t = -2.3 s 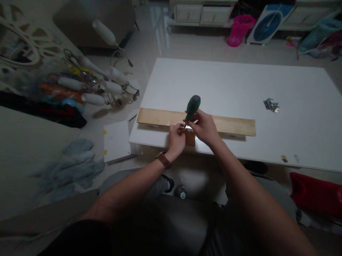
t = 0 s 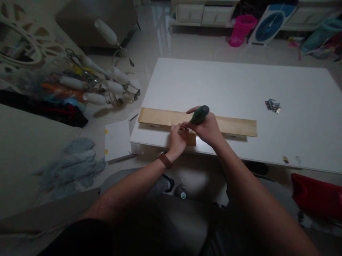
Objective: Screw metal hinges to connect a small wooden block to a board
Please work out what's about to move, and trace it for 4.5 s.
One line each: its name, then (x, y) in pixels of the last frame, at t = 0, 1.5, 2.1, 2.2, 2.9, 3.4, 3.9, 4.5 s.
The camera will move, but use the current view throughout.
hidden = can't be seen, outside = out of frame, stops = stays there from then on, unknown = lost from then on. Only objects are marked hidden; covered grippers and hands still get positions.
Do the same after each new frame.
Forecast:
green-handled screwdriver: (198, 117) (195, 110) (197, 114) (196, 114) (192, 115) (193, 111) (197, 114) (193, 114)

